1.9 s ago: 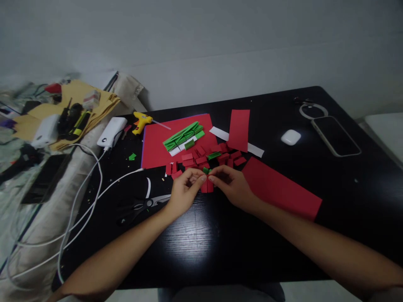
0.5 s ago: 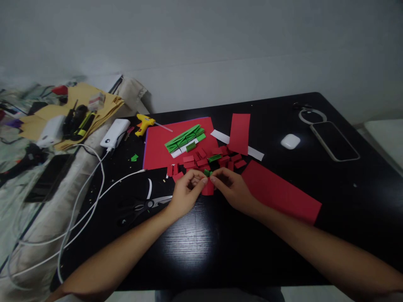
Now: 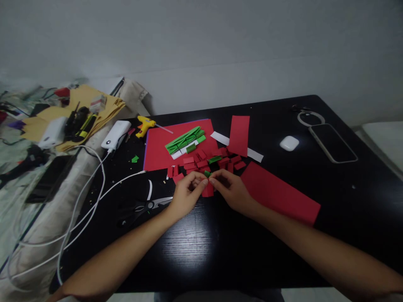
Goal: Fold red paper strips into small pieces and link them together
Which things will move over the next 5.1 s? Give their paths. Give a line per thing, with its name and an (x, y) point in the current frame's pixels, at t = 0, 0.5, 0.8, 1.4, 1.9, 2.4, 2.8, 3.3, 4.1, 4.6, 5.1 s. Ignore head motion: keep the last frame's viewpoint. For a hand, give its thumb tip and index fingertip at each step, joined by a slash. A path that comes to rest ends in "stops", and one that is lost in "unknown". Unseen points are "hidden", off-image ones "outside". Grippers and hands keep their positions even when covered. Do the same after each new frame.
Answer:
right hand: (211, 179)/(210, 181) (210, 180)/(210, 182) (210, 181)/(210, 182) (210, 181)/(212, 182) (211, 180)/(213, 181) (212, 179)/(214, 181) (212, 179)/(214, 181) (211, 180)/(213, 180) (212, 180)/(215, 182) (213, 181)/(215, 180) (216, 187)/(212, 180)

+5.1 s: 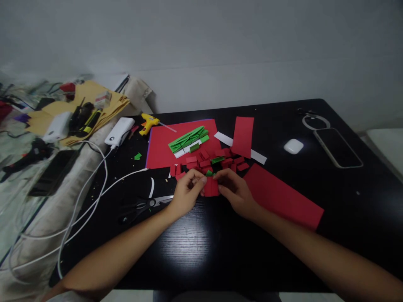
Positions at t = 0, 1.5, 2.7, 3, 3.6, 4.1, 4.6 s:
left hand: (206, 178)/(205, 183) (205, 176)/(201, 178) (210, 181)/(208, 179) (209, 178)/(206, 182) (209, 179)/(205, 174) (210, 180)/(205, 177) (211, 181)/(206, 180)
right hand: (219, 187)/(215, 180) (211, 184)/(212, 175) (214, 180)/(214, 178) stops

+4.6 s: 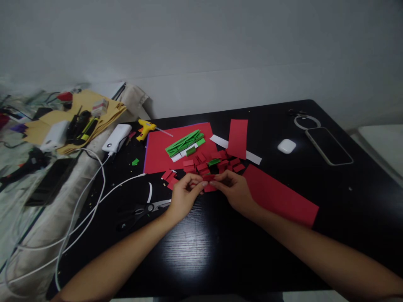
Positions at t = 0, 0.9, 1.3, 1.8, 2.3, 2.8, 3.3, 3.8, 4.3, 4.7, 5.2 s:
left hand: (208, 183)/(203, 182) (205, 179)/(204, 182) (204, 179)/(203, 180) (203, 178)/(202, 180) (207, 182)/(205, 173) (209, 184)/(205, 172) (205, 181)/(202, 180) (205, 181)/(201, 182) (205, 181)/(201, 183) (206, 181)/(201, 183) (205, 181)/(205, 180)
right hand: (211, 182)/(216, 182) (212, 178)/(214, 180) (212, 180)/(213, 181) (210, 180)/(212, 180) (211, 180)/(212, 177) (211, 179)/(211, 175) (210, 180)/(211, 176) (209, 182)/(211, 177) stops

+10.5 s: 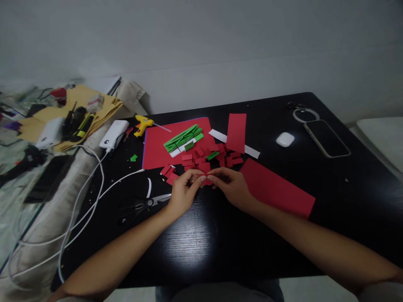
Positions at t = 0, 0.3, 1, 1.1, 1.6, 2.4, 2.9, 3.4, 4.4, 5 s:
left hand: (205, 177)/(205, 176) (205, 178)/(205, 176) (205, 178)/(206, 177) (205, 178)/(206, 177) (205, 179)/(206, 178) (204, 177)/(204, 177) (205, 179)/(206, 179) (203, 176)/(203, 174) (202, 175)/(201, 174) (205, 179)/(199, 169)

